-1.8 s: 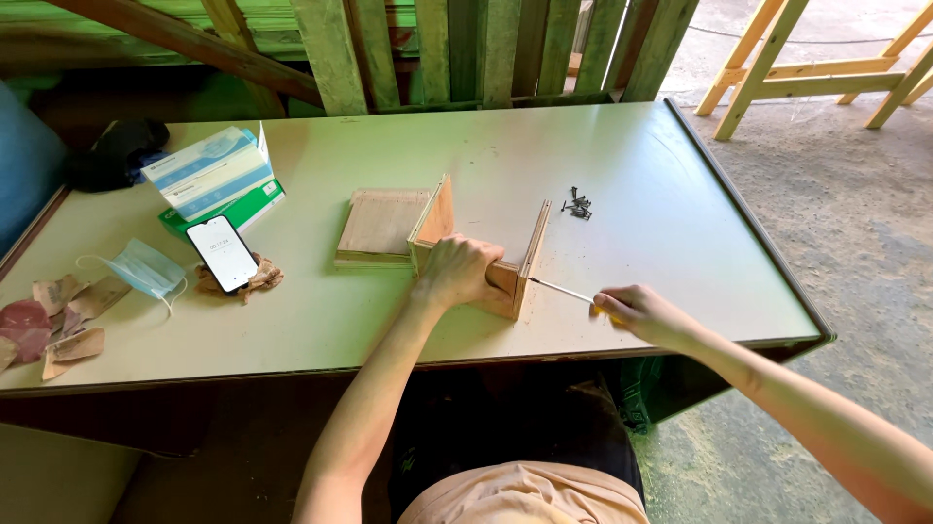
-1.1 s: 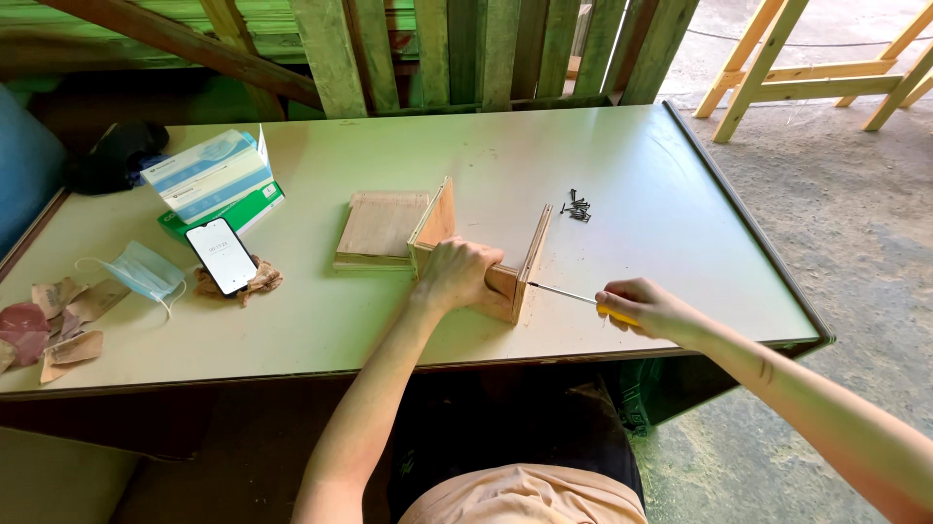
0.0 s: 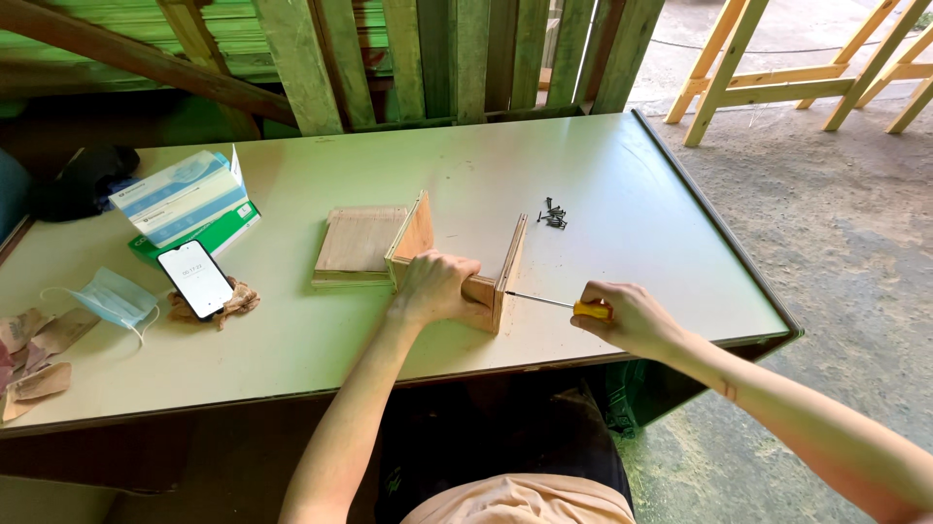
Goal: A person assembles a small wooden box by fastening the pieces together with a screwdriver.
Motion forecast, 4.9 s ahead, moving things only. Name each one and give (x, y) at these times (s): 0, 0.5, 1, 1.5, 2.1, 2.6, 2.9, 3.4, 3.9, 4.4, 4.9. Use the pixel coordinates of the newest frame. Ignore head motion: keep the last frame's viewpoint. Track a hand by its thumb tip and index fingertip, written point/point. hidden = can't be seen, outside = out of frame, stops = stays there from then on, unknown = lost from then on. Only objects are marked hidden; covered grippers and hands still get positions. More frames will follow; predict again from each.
left hand: (485, 315)/(468, 287) (483, 281)/(456, 283) (481, 274)/(455, 282) stops
right hand: (577, 322)/(584, 310) (581, 318)/(583, 308) (579, 318)/(577, 305) (577, 311)/(575, 326) (578, 301)/(574, 330) (582, 323)/(577, 305) (576, 305)/(575, 330) (583, 325)/(579, 306) (584, 321)/(580, 304) (582, 312)/(588, 328) (575, 324)/(582, 323)

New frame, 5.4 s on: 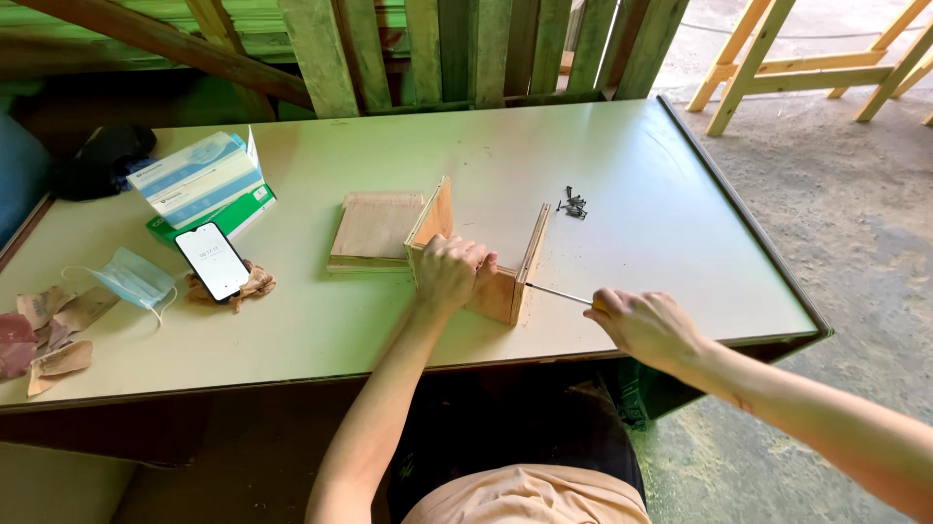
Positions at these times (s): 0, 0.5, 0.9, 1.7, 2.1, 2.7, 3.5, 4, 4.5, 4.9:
yellow-handled screwdriver: (590, 303) (592, 297) (593, 294) (601, 291) (607, 295) (605, 303) (594, 309) (597, 311) (616, 308) (602, 305)
right hand: (593, 317)/(604, 309) (592, 305)/(603, 320) (594, 309)/(609, 303) (598, 302)/(609, 290) (595, 304)/(609, 308) (596, 304)/(610, 316) (583, 312)/(597, 337) (584, 329)/(598, 323) (582, 307)/(596, 334) (585, 317)/(602, 316)

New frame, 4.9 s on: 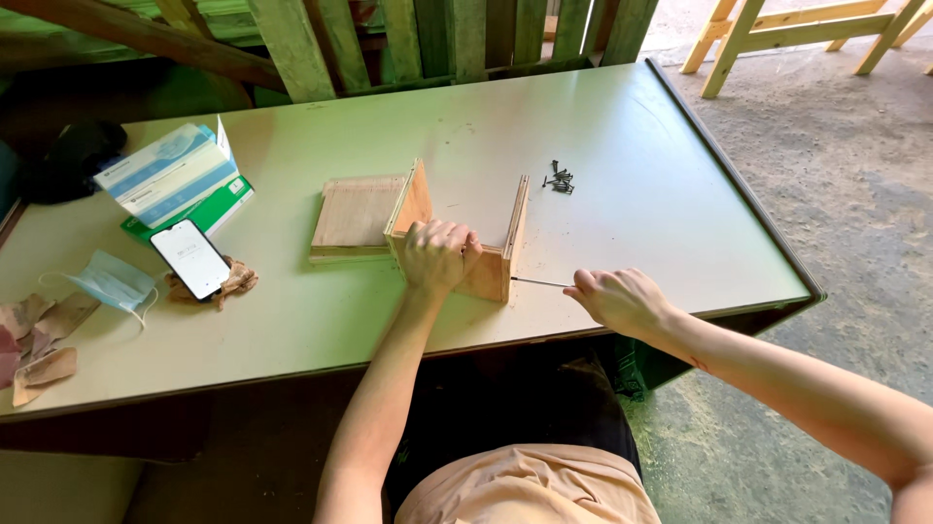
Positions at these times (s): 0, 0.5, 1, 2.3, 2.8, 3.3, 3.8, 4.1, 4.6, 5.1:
yellow-handled screwdriver: (566, 287) (572, 292) (553, 290) (624, 222) (618, 245) stops
small black screw: hidden hidden hidden hidden hidden hidden (528, 212) (533, 270) (523, 284) (525, 280)
right hand: (571, 293)/(589, 291) (567, 299)/(585, 300) (561, 286)/(590, 309) (609, 235)/(619, 229) (593, 220)/(601, 208) (536, 187)/(541, 175) (529, 218)/(527, 212) (531, 273)/(535, 268) (524, 286)/(519, 283) (526, 284)/(524, 281)

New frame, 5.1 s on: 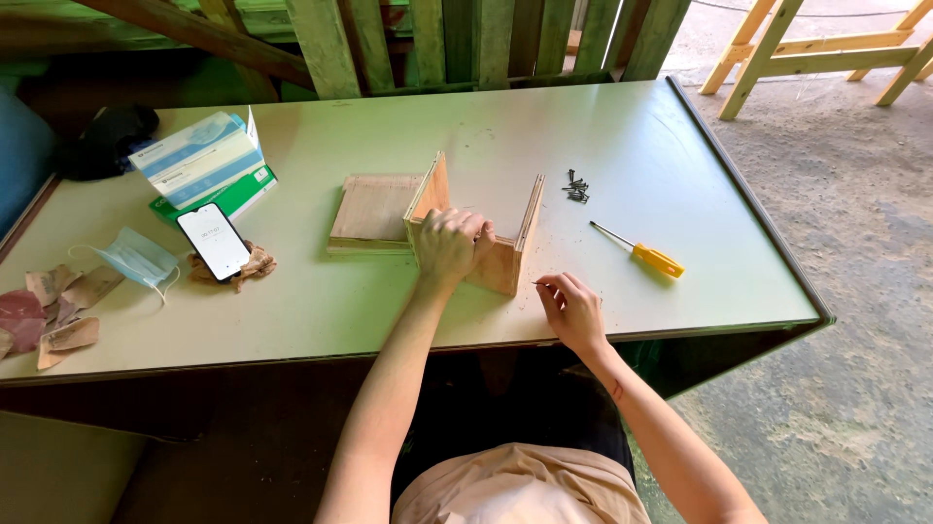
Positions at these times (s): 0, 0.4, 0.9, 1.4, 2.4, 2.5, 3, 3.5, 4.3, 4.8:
U-shaped plywood box assembly: (475, 243) (470, 237) (457, 229) (485, 234) (467, 224) (467, 225) (471, 222) (474, 223) (476, 220) (482, 217)
small black screw: (538, 282) (554, 273) (554, 272) (553, 271) (533, 267) (527, 262) (523, 260) (529, 255) stops
left hand: (491, 224)/(476, 237) (484, 205)/(472, 223) (489, 168)/(456, 201) (529, 185)/(499, 200) (480, 255)/(495, 217) (478, 246)/(497, 214) (480, 232)/(501, 208) (488, 228)/(506, 206) stops
right hand: (538, 286)/(537, 283) (555, 276)/(552, 272) (554, 276)/(552, 274) (556, 277)/(553, 275) (538, 271)/(536, 268) (536, 265)/(531, 263) (530, 264)/(527, 265) (535, 253)/(532, 273) (590, 253)/(593, 236) (657, 277)/(655, 266)

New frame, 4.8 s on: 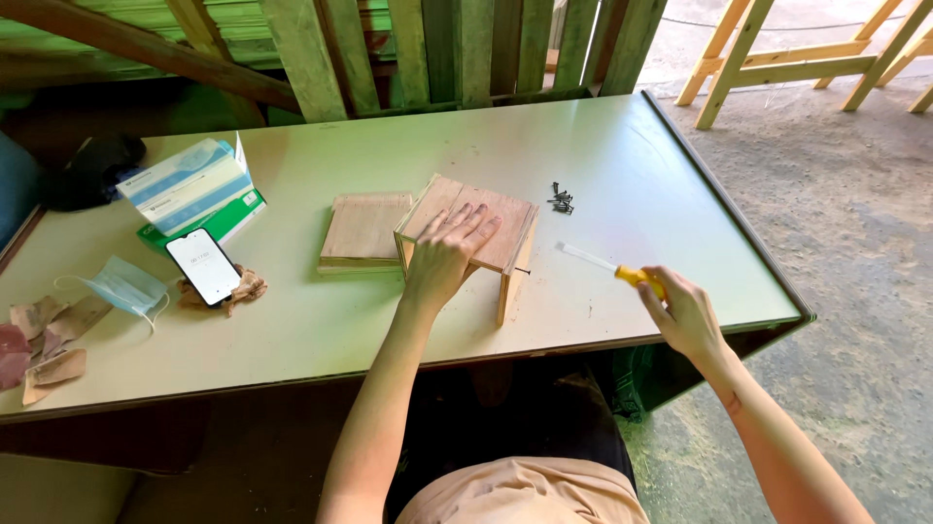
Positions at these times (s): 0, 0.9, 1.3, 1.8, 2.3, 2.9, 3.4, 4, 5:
yellow-handled screwdriver: (620, 272) (604, 294) (601, 300) (599, 295) (586, 310) (614, 308) (608, 312) (601, 312) (591, 301)
right hand: (640, 284)/(638, 274) (625, 308)/(625, 293) (620, 313)/(623, 303) (615, 317)/(609, 295) (604, 328)/(593, 308) (597, 320)/(592, 299) (599, 297)/(581, 327) (596, 306)/(586, 327) (587, 324)/(585, 305)

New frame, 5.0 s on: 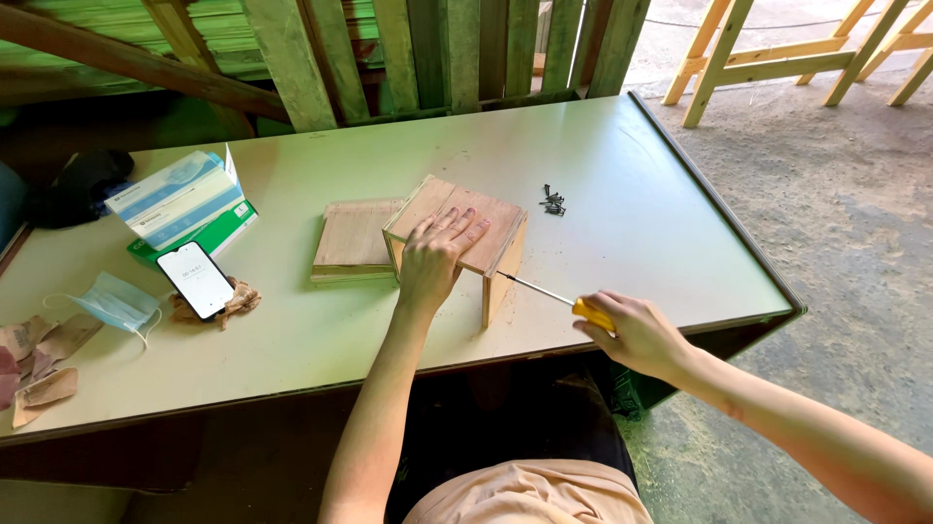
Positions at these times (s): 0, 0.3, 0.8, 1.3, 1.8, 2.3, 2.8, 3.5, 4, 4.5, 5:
right hand: (579, 325)/(577, 306) (583, 319)/(581, 303) (579, 333)/(577, 314) (580, 308)/(582, 337) (582, 323)/(583, 308) (587, 317)/(582, 295) (581, 321)/(575, 311) (584, 316)/(590, 306) (583, 297)/(580, 320) (586, 318)/(579, 290) (588, 324)/(591, 311)

